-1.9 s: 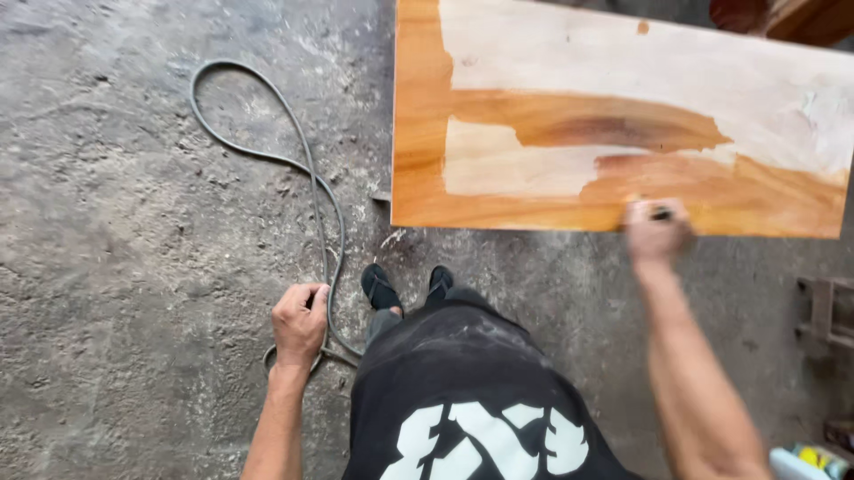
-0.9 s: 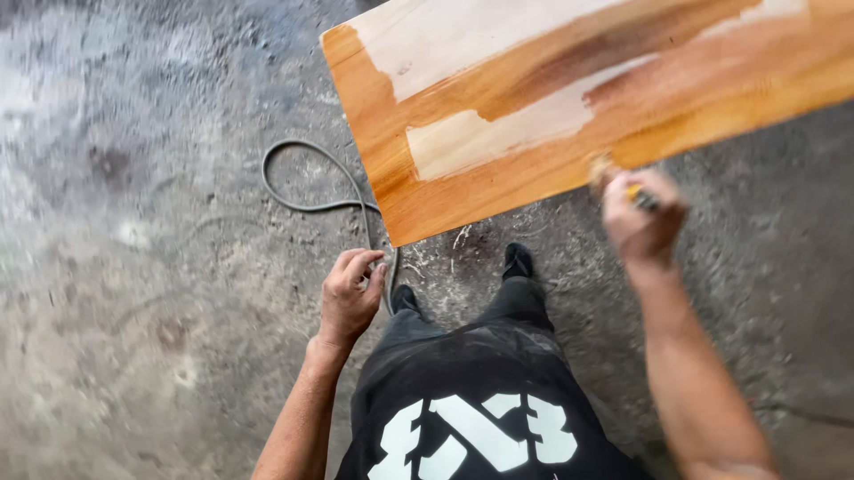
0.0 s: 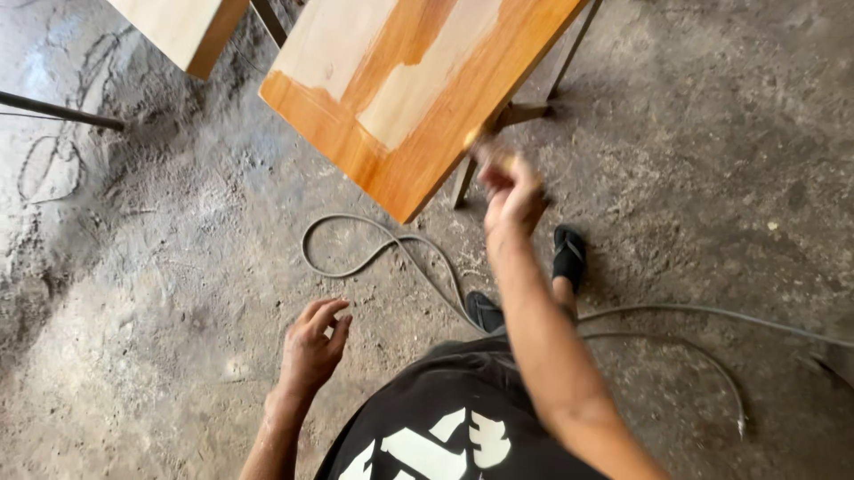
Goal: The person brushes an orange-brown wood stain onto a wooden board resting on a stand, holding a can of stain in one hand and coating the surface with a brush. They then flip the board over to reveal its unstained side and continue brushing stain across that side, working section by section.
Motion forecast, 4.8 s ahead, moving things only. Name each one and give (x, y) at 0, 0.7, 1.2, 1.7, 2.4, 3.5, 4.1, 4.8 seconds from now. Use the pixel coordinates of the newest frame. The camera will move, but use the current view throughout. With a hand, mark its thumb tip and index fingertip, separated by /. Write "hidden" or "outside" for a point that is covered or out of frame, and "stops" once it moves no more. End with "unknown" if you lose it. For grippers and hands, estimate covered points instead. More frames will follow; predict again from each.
yellow-handled paintbrush: (500, 163) (439, 238) (463, 201) (539, 158) (520, 159) (585, 89) (535, 140) (551, 111)
left hand: (347, 318)/(345, 304) (352, 317)/(351, 304) (369, 321)/(366, 308) (398, 285)/(393, 270) (444, 146)/(400, 115) (442, 142)/(399, 128) (444, 147)/(399, 132) (429, 140)/(399, 137)
right hand: (506, 171)/(495, 171) (452, 216)/(444, 219) (483, 183)/(473, 182) (536, 160)/(532, 163) (537, 123)/(524, 128) (573, 94)/(564, 101) (554, 103)/(554, 102) (551, 100)/(551, 97)

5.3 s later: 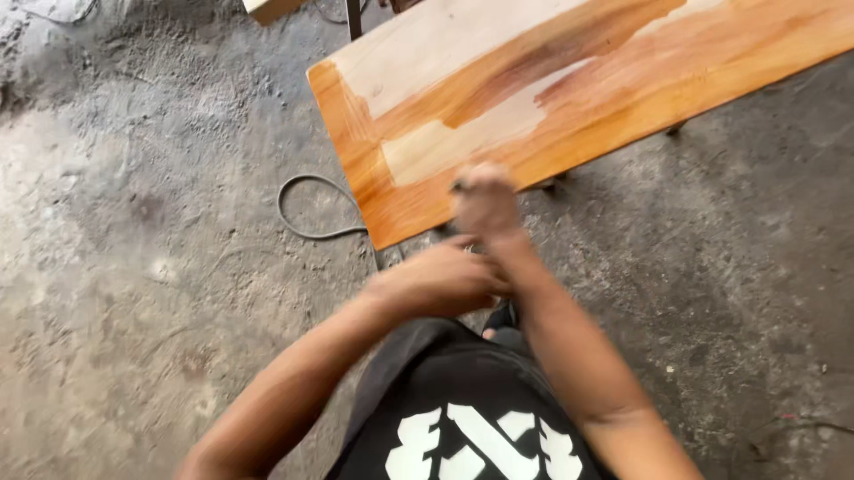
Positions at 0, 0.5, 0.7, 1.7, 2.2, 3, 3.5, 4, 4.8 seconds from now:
yellow-handled paintbrush: (464, 187) (514, 181) (442, 202) (387, 179) outside outside outside outside (475, 86)
left hand: (487, 312)/(502, 305) (337, 284)/(335, 298) (364, 277)/(357, 252) (337, 264)/(337, 267) (356, 266)/(347, 256) (446, 278)/(424, 270) (433, 267)/(412, 259) (419, 237)/(405, 223) (373, 242)/(366, 232)
right hand: (471, 183)/(471, 184) (504, 178)/(501, 176) (448, 196)/(445, 193) (400, 167)/(392, 164) outside outside outside outside (465, 77)/(468, 82)

